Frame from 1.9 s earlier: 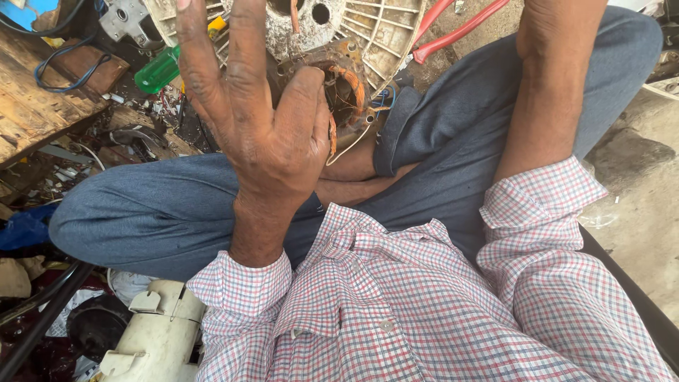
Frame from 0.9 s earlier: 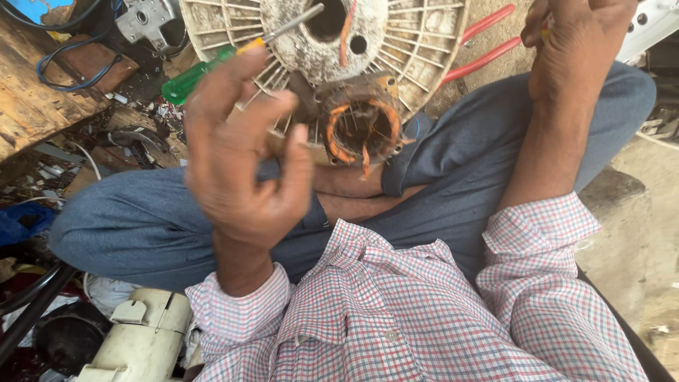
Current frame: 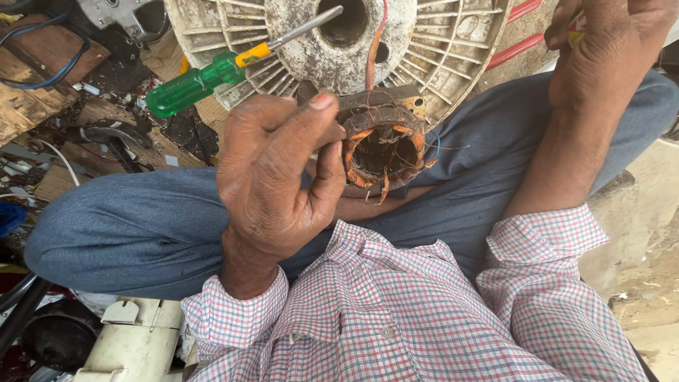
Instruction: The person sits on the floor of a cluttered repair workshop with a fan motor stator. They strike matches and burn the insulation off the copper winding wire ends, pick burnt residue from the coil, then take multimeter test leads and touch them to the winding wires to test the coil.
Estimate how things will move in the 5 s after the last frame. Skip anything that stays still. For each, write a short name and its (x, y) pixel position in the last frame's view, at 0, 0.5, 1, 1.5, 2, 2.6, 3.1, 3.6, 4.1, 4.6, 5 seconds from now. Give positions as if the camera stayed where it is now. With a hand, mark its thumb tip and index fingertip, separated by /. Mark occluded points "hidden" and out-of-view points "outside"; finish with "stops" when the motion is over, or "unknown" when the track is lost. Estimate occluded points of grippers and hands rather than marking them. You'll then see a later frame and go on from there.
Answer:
yellow and red matchbox: (575, 32) (572, 32) (571, 34) (613, 34) hidden hidden (447, 87) stops
motor stator with copper windings: (382, 143) (382, 143) (382, 143) (382, 143) (382, 143) (382, 143) (382, 143) (382, 143) (382, 143) (385, 132) (397, 126)
left hand: (339, 137)/(325, 103) (328, 139)/(326, 106) (332, 143)/(324, 112) (343, 134)/(334, 98) (325, 131)/(289, 91) (341, 112)/(323, 34) (299, 131)/(266, 82) (380, 176)/(375, 146) (358, 174)/(351, 147) (423, 149)/(422, 136) (425, 142)/(418, 141)
right hand: outside outside outside outside (465, 51)/(466, 11) (418, 90)/(418, 61) (467, 157)/(475, 127) (445, 150)/(463, 123) (439, 156)/(453, 116) (442, 150)/(440, 143) (440, 155)/(460, 114)

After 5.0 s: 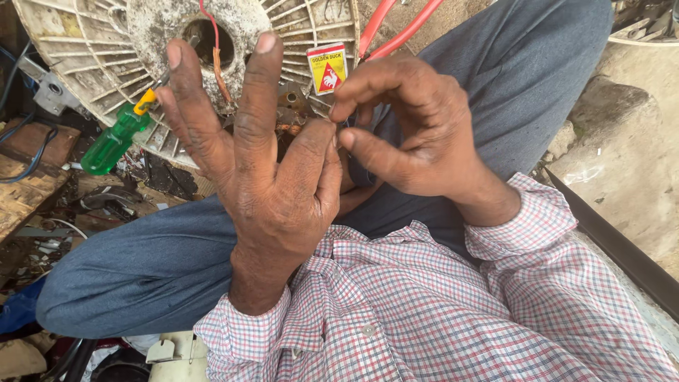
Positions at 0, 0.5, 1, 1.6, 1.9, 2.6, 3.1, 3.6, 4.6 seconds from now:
motor stator with copper windings: (295, 119) (292, 120) (290, 120) (292, 118) (293, 122) (289, 122) (276, 137) (276, 137) (275, 130)
left hand: (337, 125)/(330, 127) (316, 146)/(326, 139) (318, 146)/(329, 136) (322, 143)/(329, 137) (324, 135)/(328, 137) (315, 149)/(325, 143) (209, 178)/(189, 163) (313, 160)/(304, 156) (281, 146)/(277, 141)
right hand: (348, 134)/(349, 90) (370, 127)/(373, 63) (365, 131)/(364, 72) (373, 132)/(362, 86) (357, 125)/(347, 103) (365, 124)/(359, 100) (366, 117)/(374, 80) (345, 149)/(353, 127) (337, 154)/(343, 137)

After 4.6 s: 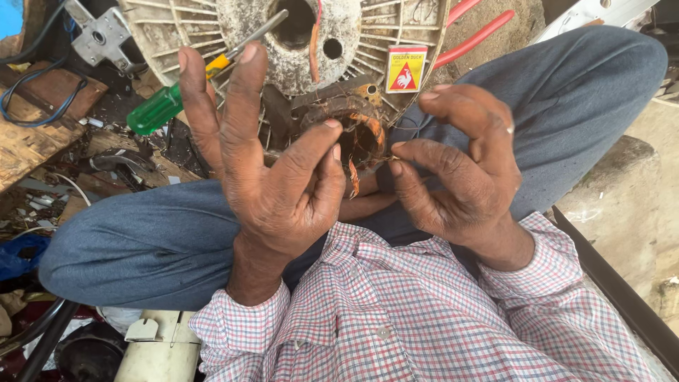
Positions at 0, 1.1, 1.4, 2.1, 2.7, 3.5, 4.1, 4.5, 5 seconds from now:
left hand: (336, 144)/(338, 138) (358, 144)/(350, 142) (342, 138)/(333, 129) (358, 137)/(360, 126) (350, 151)/(346, 146) (346, 158)/(342, 146) (348, 156)/(341, 145) (346, 139)/(339, 126) (349, 142)/(343, 133)
right hand: (390, 161)/(403, 146) (393, 147)/(398, 128) (389, 144)/(391, 126) (385, 151)/(392, 130) (389, 159)/(402, 139) (405, 179)/(423, 167) (357, 171)/(376, 147) (370, 161)/(386, 139) (393, 153)/(410, 137)

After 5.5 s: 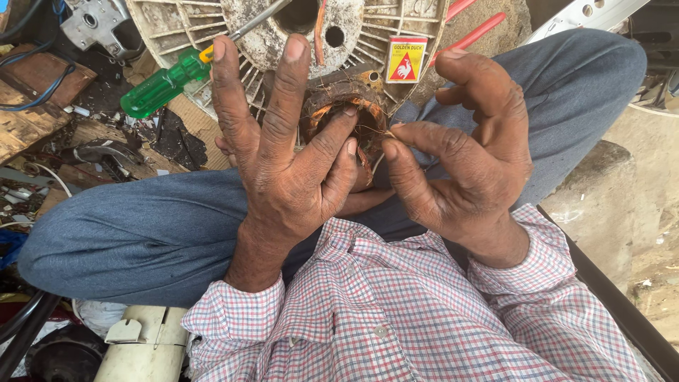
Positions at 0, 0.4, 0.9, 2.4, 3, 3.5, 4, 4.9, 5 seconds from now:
left hand: (353, 143)/(350, 118) (333, 132)/(326, 121) (337, 142)/(336, 121) (379, 181)/(367, 114) (325, 125)/(324, 126) (327, 121)/(330, 116) (337, 118)/(330, 111) (316, 118)/(326, 109) (317, 116)/(323, 112)
right hand: (382, 142)/(401, 124) (389, 143)/(405, 125) (393, 142)/(406, 122) (382, 145)/(397, 126) (371, 135)/(388, 116) (368, 134)/(386, 119) (369, 133)/(382, 117) (429, 134)/(445, 116) (443, 125)/(463, 102)

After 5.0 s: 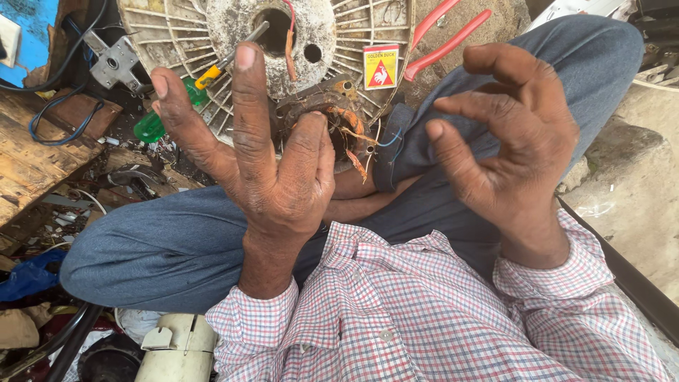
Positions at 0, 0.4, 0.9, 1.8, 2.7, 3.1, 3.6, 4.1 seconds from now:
motor stator with copper windings: (327, 122) (330, 124) (332, 127) (320, 108) (312, 108) (310, 112) (312, 115) (324, 123)
left hand: (304, 128)/(309, 123) (305, 123)/(303, 120) (309, 117)/(304, 117) (320, 112)/(304, 115) (318, 125)/(308, 129) (289, 140)/(279, 139) (312, 147)/(301, 145) (318, 141)/(312, 131)
right hand: (426, 125)/(442, 101) (433, 109)/(448, 92) (437, 90)/(451, 73) (333, 134)/(349, 111) (323, 132)/(342, 109) (326, 127)/(343, 106) (325, 128)/(342, 106) (383, 97)/(382, 72)

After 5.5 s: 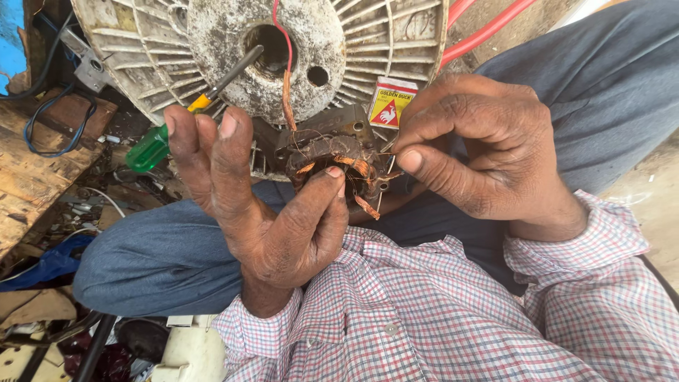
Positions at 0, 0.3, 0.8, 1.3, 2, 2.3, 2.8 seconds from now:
left hand: (339, 176)/(341, 180) (336, 180)/(338, 181) (315, 184)/(302, 172) (332, 183)/(320, 177) (329, 185)/(318, 170) (422, 148)/(420, 152) (404, 138)/(413, 145)
right hand: (400, 157)/(404, 148) (414, 143)/(414, 134) (419, 133)/(420, 126) (430, 128)/(432, 116) (446, 126)/(447, 118) (444, 147)/(446, 145) (461, 161)/(482, 111)

